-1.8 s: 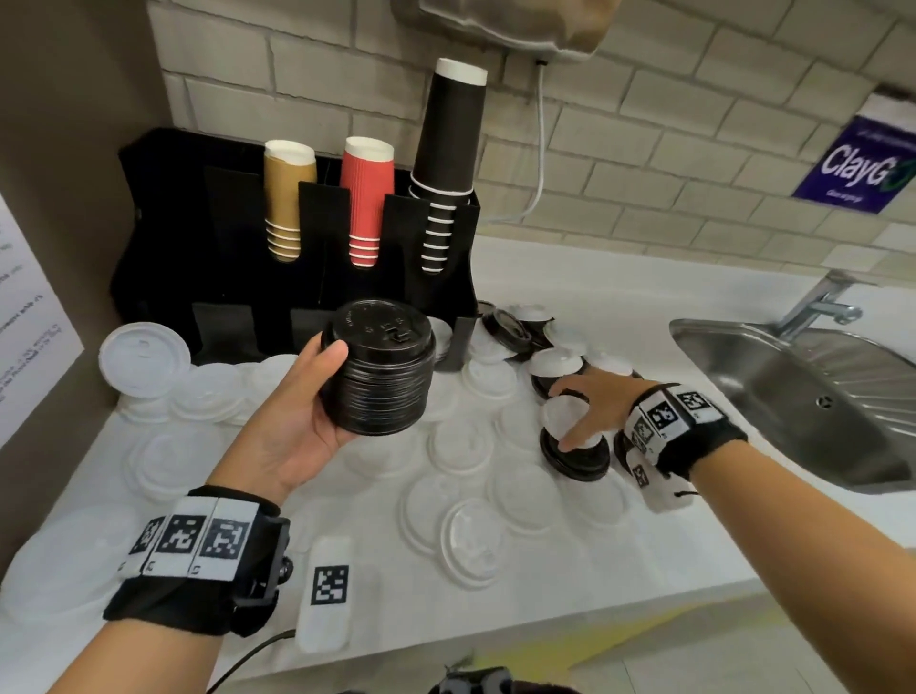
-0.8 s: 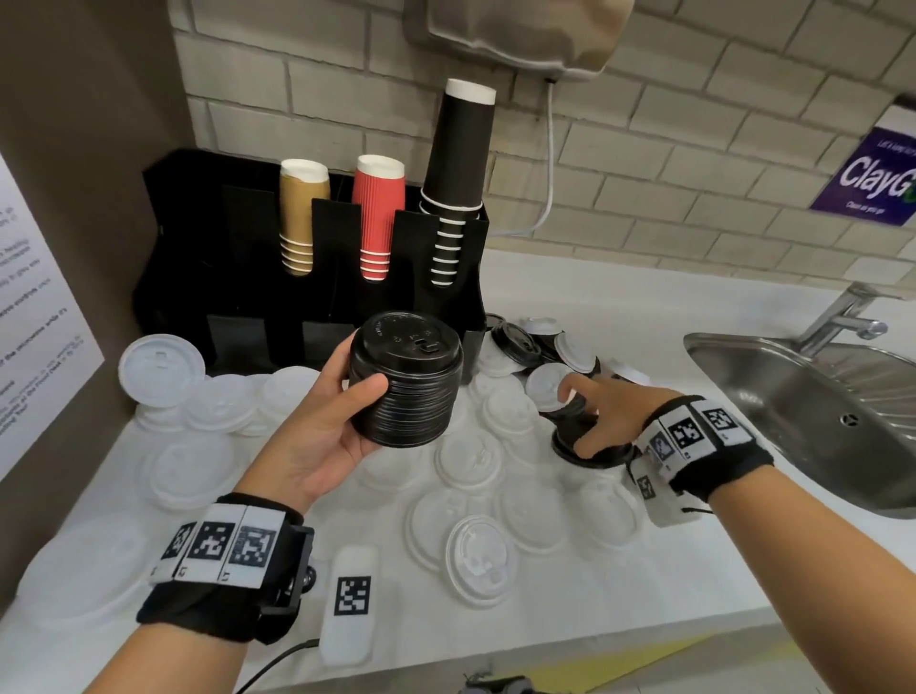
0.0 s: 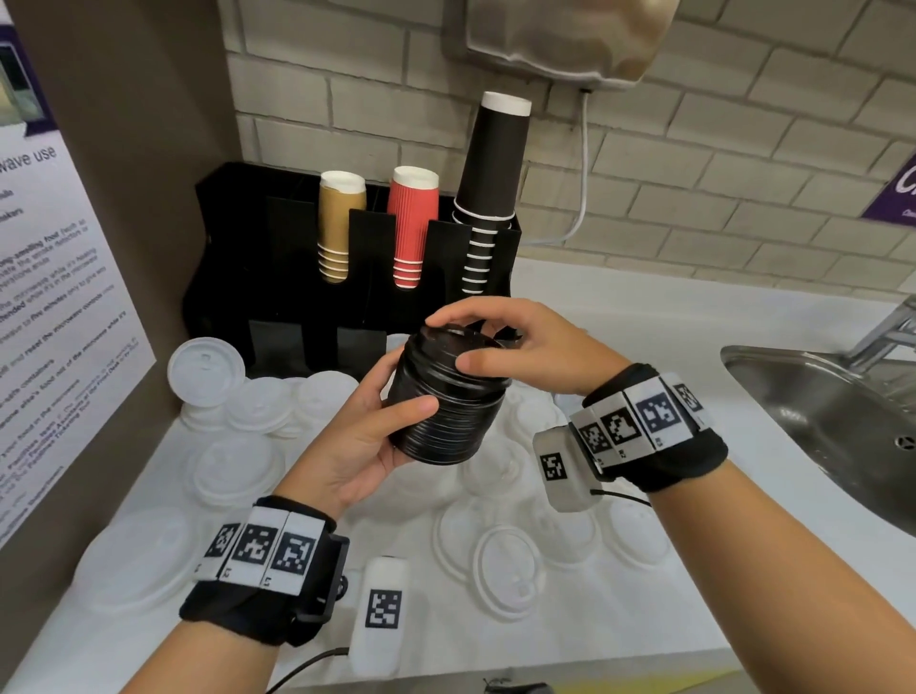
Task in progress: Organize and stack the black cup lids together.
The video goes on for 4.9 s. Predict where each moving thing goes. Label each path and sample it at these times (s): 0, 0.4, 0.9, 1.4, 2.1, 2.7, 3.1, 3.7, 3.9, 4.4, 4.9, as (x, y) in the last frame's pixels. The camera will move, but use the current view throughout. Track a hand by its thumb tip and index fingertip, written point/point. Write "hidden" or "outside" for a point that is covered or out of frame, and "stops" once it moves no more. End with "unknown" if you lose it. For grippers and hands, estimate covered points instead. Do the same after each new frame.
stack of black cup lids: (445, 399) (446, 399) (453, 398) (443, 378) (481, 388) (477, 402) (472, 391) (452, 365) (453, 366) (470, 369) (465, 367)
black cup lid: (455, 353) (457, 352) (459, 354) (452, 339) (491, 351) hidden hidden hidden hidden hidden hidden
black cup lid: hidden hidden hidden (702, 495) (584, 365) (490, 355) (480, 351) (461, 325) (463, 326) (482, 331) (476, 329)
left hand: (433, 404)/(431, 346) (434, 405)/(429, 346) (425, 371)/(442, 345) (405, 351)/(426, 333) (475, 400)/(471, 340) (460, 401)/(462, 348) (459, 374)/(457, 340) (428, 352)/(436, 320) (428, 353)/(435, 323) (448, 355)/(454, 325) (440, 359)/(445, 324)
right hand: (454, 355)/(431, 321) (455, 371)/(429, 322) (479, 362)/(461, 308) (668, 473)/(692, 438) (578, 364)/(568, 327) (475, 368)/(454, 324) (509, 341)/(495, 293) (683, 463)/(686, 433) (685, 458)/(703, 435) (620, 429)/(625, 402) (685, 451)/(698, 445)

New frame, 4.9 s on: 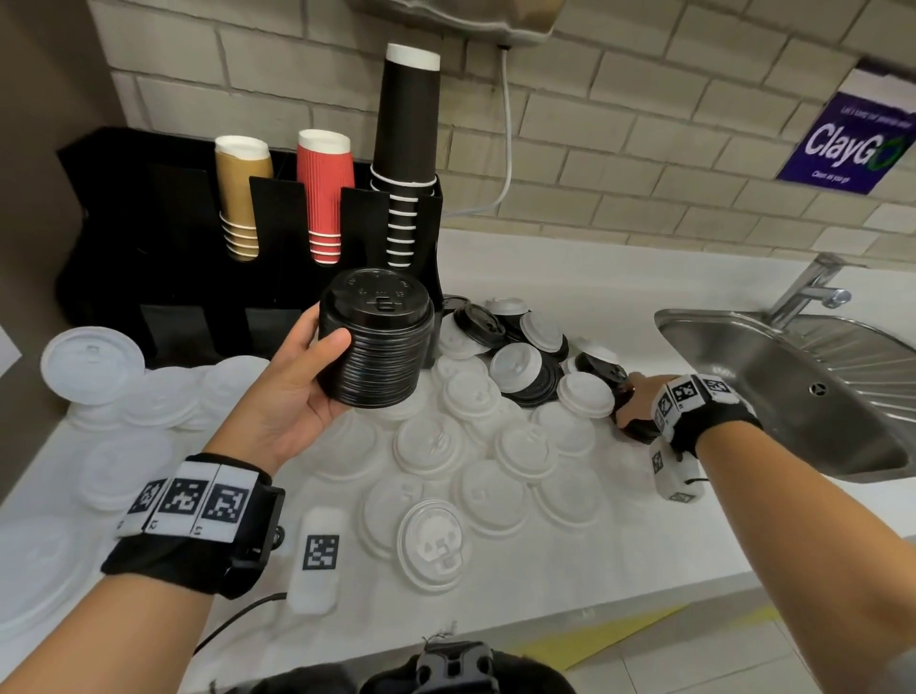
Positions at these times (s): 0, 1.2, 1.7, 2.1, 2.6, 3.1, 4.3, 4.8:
stack of black cup lids: (375, 341) (366, 358) (351, 352) (316, 352) (332, 350) (337, 350) (360, 360) (362, 364)
black cup lid: (637, 424) (361, 303) (343, 305) (307, 303) (324, 302) (330, 302) hidden hidden
black cup lid: (537, 385) (537, 385) (537, 385) (537, 385) (537, 385) (517, 382) (350, 308) (352, 313)
left hand: (343, 332)/(354, 297) (344, 360)/(347, 308) (316, 350)/(336, 308) (276, 352)/(301, 306) (291, 351)/(315, 306) (302, 351)/(323, 308) (350, 372)/(343, 316) (344, 371)/(347, 317)
right hand: (614, 412)/(627, 405) (375, 329)/(337, 274) (444, 266)/(434, 247) (527, 403)/(499, 355) (497, 358)/(486, 316) (539, 405)/(501, 360) (362, 332)/(368, 284) (357, 337)/(361, 296)

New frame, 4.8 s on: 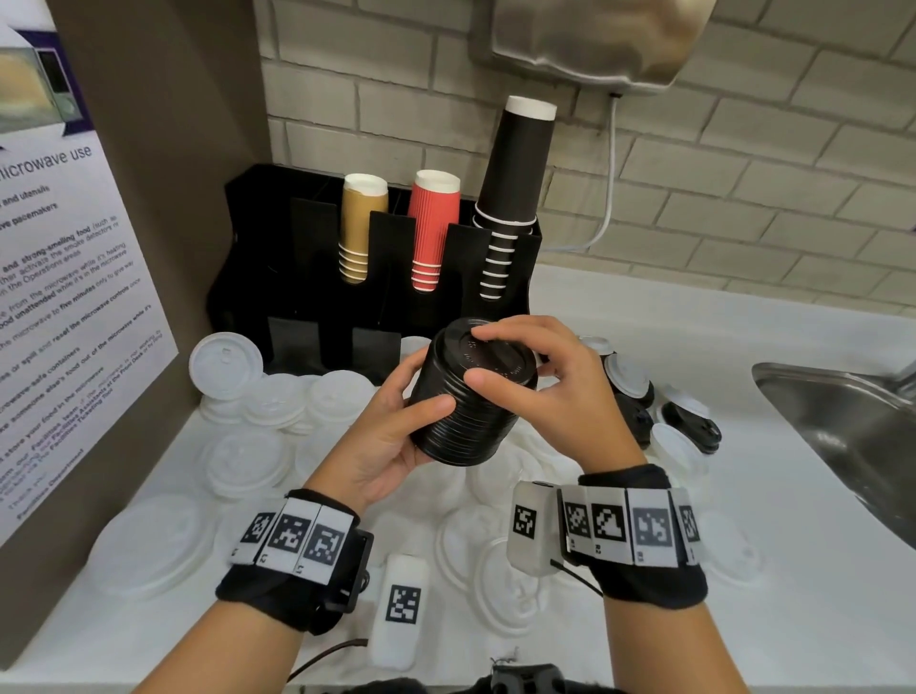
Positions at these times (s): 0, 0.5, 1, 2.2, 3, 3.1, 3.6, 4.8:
stack of black cup lids: (468, 396) (451, 378) (456, 367) (431, 368) (438, 338) (439, 339) (440, 340) (468, 372)
black cup lid: (485, 356) (466, 337) (473, 326) hidden hidden hidden hidden hidden
black cup lid: (633, 419) (633, 419) (624, 419) (354, 290) (467, 288) (470, 290) (476, 294) hidden
black cup lid: (691, 428) hidden hidden hidden (691, 425) (689, 427) (669, 424) (487, 326)
left hand: (452, 402)/(452, 349) (434, 390)/(434, 341) (436, 366)/(436, 331) (408, 364)/(414, 328) (415, 337)/(419, 303) (415, 338)/(419, 304) (413, 336)/(420, 302) (453, 376)/(449, 332)
right hand: (471, 373)/(476, 333) (592, 383)/(613, 371) (597, 401)/(610, 383) (443, 344)/(414, 290) (661, 399)/(692, 401) (664, 405)/(691, 406) (649, 415)/(667, 371) (480, 336)/(471, 309)

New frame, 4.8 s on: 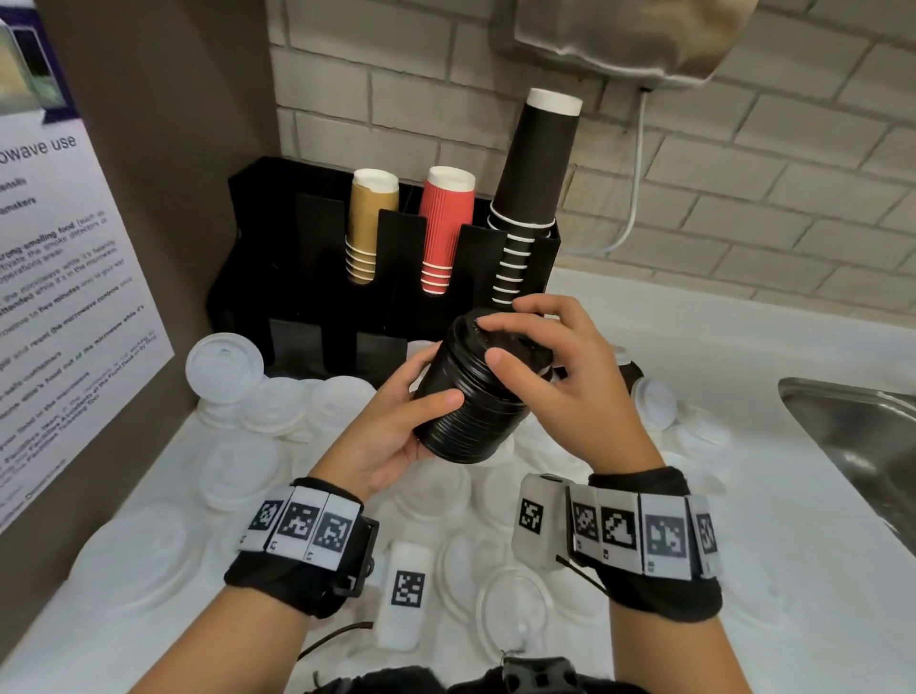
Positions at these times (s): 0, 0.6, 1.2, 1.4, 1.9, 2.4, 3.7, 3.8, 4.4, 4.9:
stack of black cup lids: (477, 391) (466, 366) (446, 362) (455, 367) (470, 378) (484, 386) (452, 367) (449, 366) (460, 368) (481, 377)
black cup lid: (499, 345) (477, 323) (456, 317) (466, 321) (482, 333) hidden hidden hidden hidden hidden
black cup lid: (582, 376) (582, 376) (581, 374) (581, 376) (575, 312) (517, 341) (464, 321) (462, 320) (474, 321) (492, 330)
black cup lid: hidden hidden hidden hidden hidden hidden hidden hidden (617, 384) (550, 329)
left hand: (460, 394)/(458, 343) (444, 371)/(441, 332) (418, 367)/(420, 329) (427, 369)/(429, 331) (448, 382)/(447, 344) (462, 391)/(458, 347) (437, 377)/(426, 336) (437, 373)/(425, 334) (441, 372)/(435, 337) (459, 386)/(460, 345)
right hand: (491, 354)/(482, 322) (588, 290)/(582, 283) (556, 361)/(566, 342) (557, 362)/(569, 349) (578, 295)/(573, 272) (507, 357)/(510, 306) (576, 415)/(563, 354) (577, 414)/(563, 358) (640, 386)/(640, 363) (554, 354)/(563, 294)

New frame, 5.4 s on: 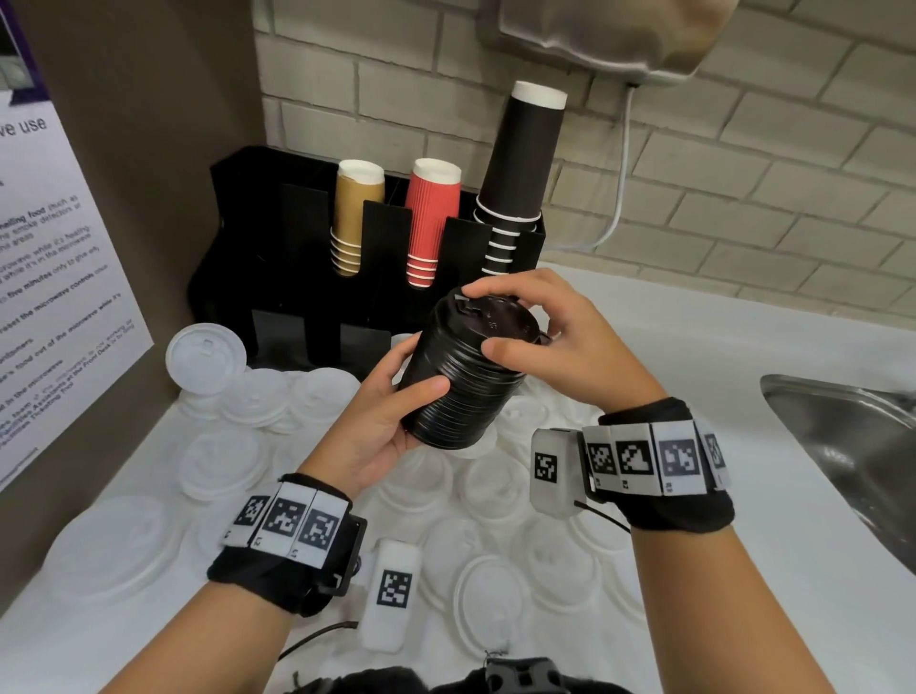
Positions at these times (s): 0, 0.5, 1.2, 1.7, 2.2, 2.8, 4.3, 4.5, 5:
stack of black cup lids: (465, 373) (442, 346) (430, 331) (450, 350) (465, 371) (471, 370) (438, 339) (444, 350) (461, 372)
black cup lid: (491, 321) (457, 300) (443, 286) (465, 304) (469, 321) hidden hidden hidden hidden
black cup lid: hidden (606, 374) (601, 378) (584, 338) (515, 318) (495, 320) (457, 292) (462, 300) (481, 323)
black cup lid: hidden hidden hidden hidden hidden hidden (615, 357) (618, 324) (568, 334)
left hand: (444, 380)/(439, 332) (426, 363)/(420, 318) (406, 340)/(406, 303) (424, 361)/(427, 322) (441, 383)/(445, 338) (446, 383)/(445, 335) (411, 352)/(412, 312) (418, 363)/(419, 320) (441, 391)/(435, 342)
right hand: (485, 344)/(472, 287) (586, 296)/(593, 285) (579, 380)/(614, 328) (572, 359)/(572, 298) (513, 348)/(512, 273) (488, 347)/(470, 275) (598, 360)/(621, 338) (600, 326)/(627, 302) (562, 356)/(599, 270)

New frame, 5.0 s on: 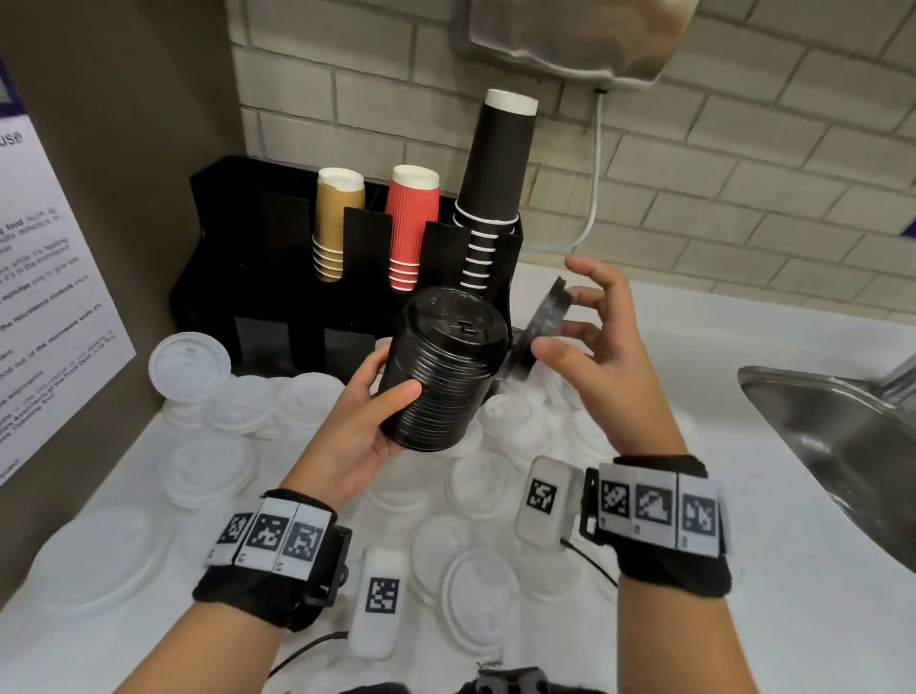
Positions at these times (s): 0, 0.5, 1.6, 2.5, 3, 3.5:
stack of black cup lids: (442, 371) (450, 379) (434, 348) (389, 312) (397, 325) (422, 370)
black cup lid: (541, 328) (477, 329) (448, 296) (403, 262) (405, 271) hidden
black cup lid: (521, 342) (521, 342) (521, 342) (521, 351) (535, 282) (446, 311)
left hand: (423, 389)/(416, 343) (427, 397)/(424, 344) (406, 367)/(406, 327) (363, 329)/(359, 293) (373, 337)/(369, 308) (400, 390)/(394, 341)
right hand: (536, 349)/(568, 266) (467, 335)/(475, 300) (550, 247)/(551, 226) (515, 351)/(510, 340) (536, 254)/(546, 272) (446, 322)/(437, 289)

